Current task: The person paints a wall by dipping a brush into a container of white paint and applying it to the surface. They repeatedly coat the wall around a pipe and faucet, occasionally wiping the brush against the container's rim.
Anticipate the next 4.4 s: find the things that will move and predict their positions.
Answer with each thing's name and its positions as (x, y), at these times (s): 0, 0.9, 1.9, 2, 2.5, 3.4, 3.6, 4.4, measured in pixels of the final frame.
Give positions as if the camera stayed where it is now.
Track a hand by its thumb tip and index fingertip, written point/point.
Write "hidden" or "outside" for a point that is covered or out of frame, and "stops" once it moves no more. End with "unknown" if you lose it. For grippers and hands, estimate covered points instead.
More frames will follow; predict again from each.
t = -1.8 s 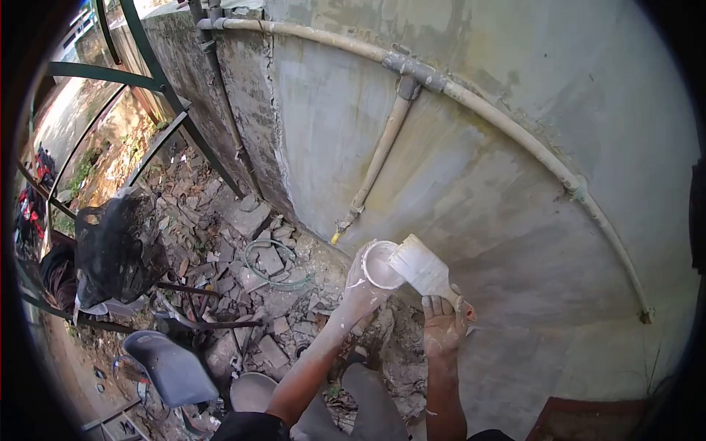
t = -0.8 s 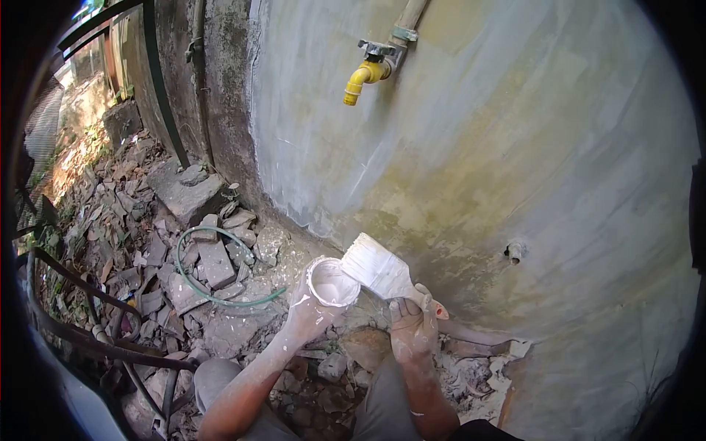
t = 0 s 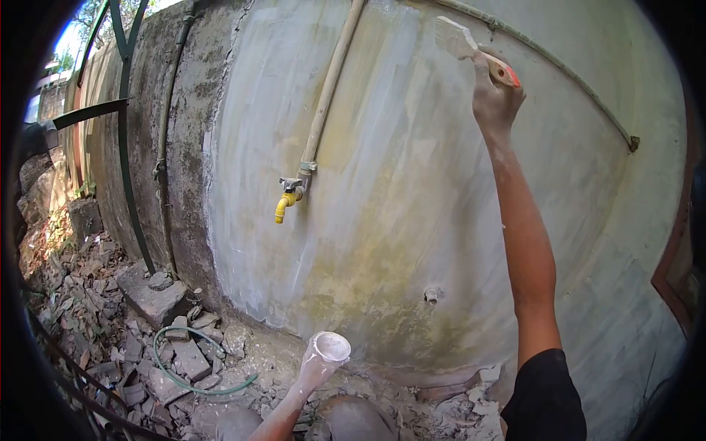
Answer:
white paint cup: (331, 348) (265, 333) (250, 335) (249, 332) (246, 334) (223, 336) (223, 338) (228, 332)
wide paintbrush with orange handle tip: (472, 51) (331, 301) (306, 333) (302, 316) (315, 255) (313, 294) (298, 310) (321, 233)
left hand: (344, 357)/(329, 339) (283, 344)/(252, 320) (270, 344)/(235, 321) (269, 343)/(233, 320) (268, 344)/(232, 322) (242, 345)/(205, 321) (242, 348)/(205, 324) (245, 342)/(210, 319)
right hand: (477, 57)/(481, 50) (332, 318)/(335, 316) (304, 348)/(306, 345) (303, 321)/(303, 319) (313, 276)/(309, 270) (308, 314)/(303, 306) (290, 332)/(293, 330) (319, 230)/(318, 221)

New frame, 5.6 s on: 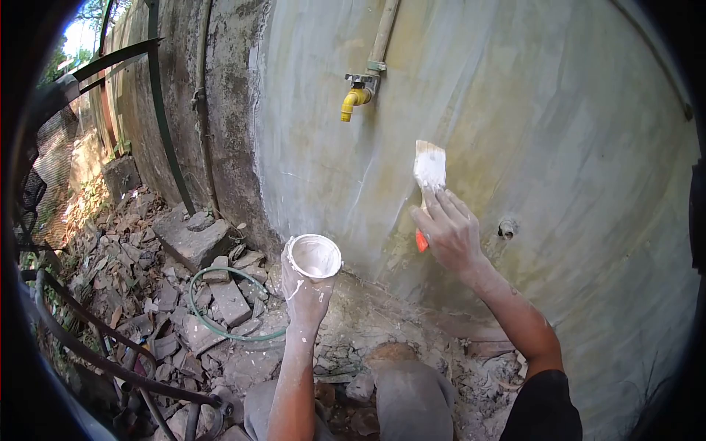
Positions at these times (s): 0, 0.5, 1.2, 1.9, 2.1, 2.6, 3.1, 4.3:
white paint cup: (314, 257) (331, 270) (361, 309) (373, 321) (382, 319) (377, 307) (368, 303) (385, 309)
wide paintbrush with orange handle tip: (428, 182) (389, 303) (415, 318) (409, 305) (427, 303) (427, 294) (416, 295) (538, 122)
left hand: (335, 268)/(294, 240) (352, 278)/(312, 249) (374, 320)/(348, 290) (394, 328)/(374, 299) (398, 325)/(377, 298) (396, 317)/(379, 293) (389, 313)/(374, 290) (397, 323)/(378, 295)
right hand: (424, 218)/(421, 210) (392, 315)/(395, 314) (435, 333)/(434, 327) (442, 290)/(435, 287) (458, 295)/(454, 288) (460, 297)/(456, 291) (449, 299)/(446, 290) (569, 157)/(559, 142)

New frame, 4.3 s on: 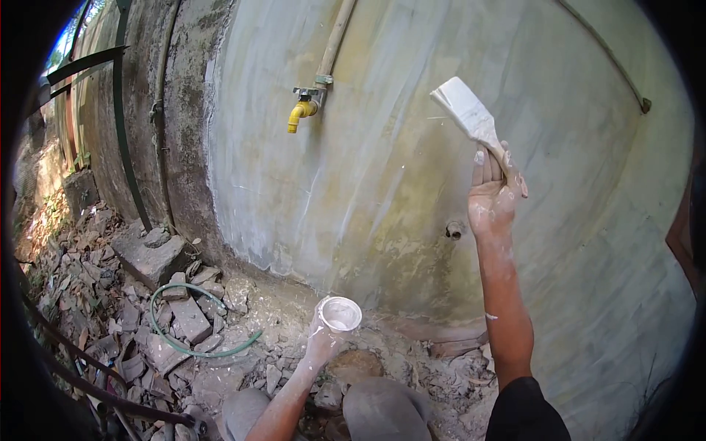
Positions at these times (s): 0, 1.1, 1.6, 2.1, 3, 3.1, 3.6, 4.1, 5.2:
white paint cup: (340, 315) (310, 304) (311, 304) (302, 300) (278, 300) (277, 298) (279, 298) (266, 300) (284, 296)
wide paintbrush with orange handle tip: (479, 125) (453, 63) (374, 263) (415, 110) (343, 279) (349, 252) (348, 221) (326, 308) (445, 154)
left hand: (353, 328)/(332, 302) (328, 315)/(303, 292) (330, 318)/(298, 291) (316, 313)/(295, 293) (300, 312)/(272, 293) (299, 310)/(269, 291) (300, 307)/(270, 290) (287, 310)/(258, 293) (300, 307)/(279, 294)
right hand: (510, 155)/(500, 142) (453, 87)/(445, 74) (375, 286)/(377, 281) (420, 104)/(416, 100) (344, 285)/(344, 283) (355, 256)/(350, 253) (347, 250)/(348, 248) (326, 324)/(325, 322) (443, 187)/(444, 185)

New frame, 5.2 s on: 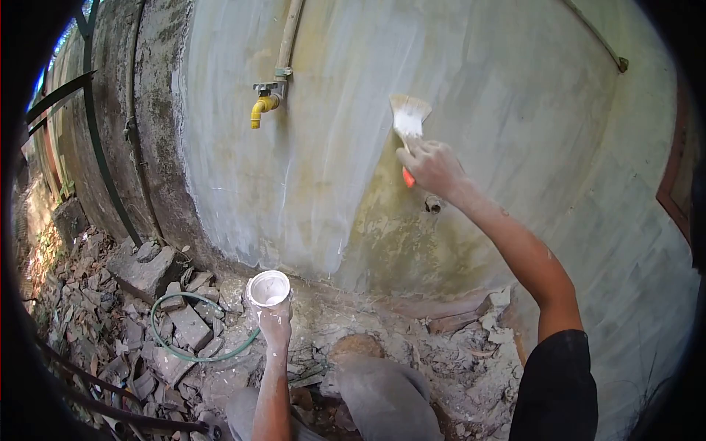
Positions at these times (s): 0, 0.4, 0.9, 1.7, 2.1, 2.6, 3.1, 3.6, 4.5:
white paint cup: (269, 290) (274, 292) (279, 290) (282, 292) (290, 291) (278, 296) (285, 293) stops
wide paintbrush with orange handle tip: (408, 129) (385, 218) (434, 63) (402, 151) (361, 226) (351, 266) (399, 166) (340, 297) (360, 279)
left hand: (286, 299)/(265, 289) (290, 301)/(267, 287) (294, 302)/(267, 287) (300, 299)/(269, 281) (308, 303)/(273, 280) (296, 304)/(261, 283) (301, 305)/(273, 285) stops
right hand: (410, 162)/(410, 159) (393, 223)/(387, 222) (438, 83)/(430, 76) (405, 175)/(398, 165) (362, 252)/(365, 251) (363, 276)/(357, 273) (403, 192)/(394, 181) (343, 312)/(343, 310) (367, 287)/(362, 285)

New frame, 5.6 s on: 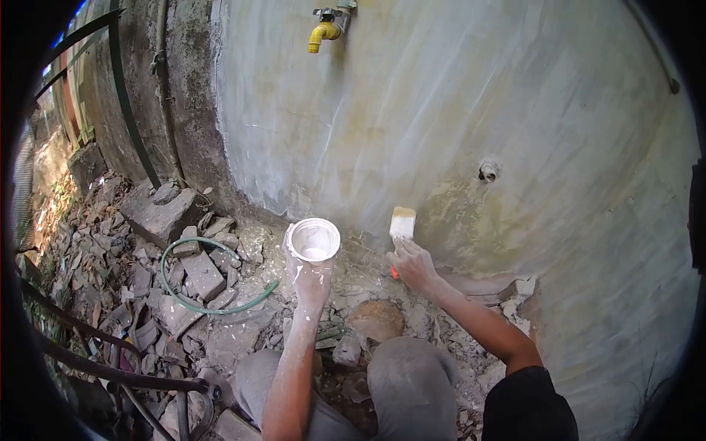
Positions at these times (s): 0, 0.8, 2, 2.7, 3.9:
white paint cup: (314, 240) (285, 239) (236, 253) (225, 264) (322, 268)
wide paintbrush with orange handle tip: (400, 233) (388, 37) (368, 58) outside (368, 196)
left hand: (332, 253)/(297, 231) (303, 250)/(263, 223) (258, 262)/(226, 244) (250, 267)/(215, 249) (341, 280)/(299, 250)
right hand: (396, 260)/(396, 258) (387, 61)/(377, 54) (360, 91)/(359, 88) outside (406, 169)/(398, 159)

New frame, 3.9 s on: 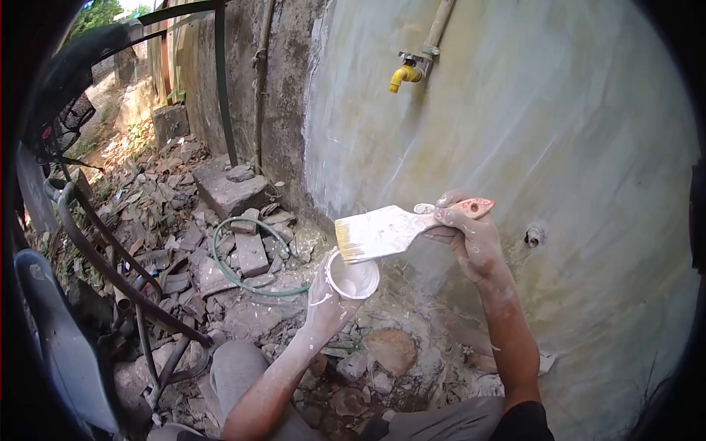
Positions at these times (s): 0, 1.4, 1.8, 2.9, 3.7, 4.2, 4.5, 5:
white paint cup: (353, 277) (340, 281) (337, 276) (347, 268) (333, 261) (336, 258) (340, 257) hidden
wide paintbrush with orange handle tip: (405, 226) (384, 246) (386, 249) (396, 241) (401, 207) (420, 175) (503, 77) hidden
left hand: (366, 292)/(339, 255) (356, 289)/(328, 259) (362, 286)/(332, 256) (367, 277)/(335, 246) (355, 275)/(317, 243) (354, 276)/(315, 242) (356, 272)/(327, 245) unknown
right hand: (442, 212)/(439, 202) (416, 221)/(409, 217) (417, 229)/(412, 225) (429, 222)/(423, 222) (443, 202)/(434, 201) (470, 191)/(459, 184) (546, 109)/(536, 102) unknown

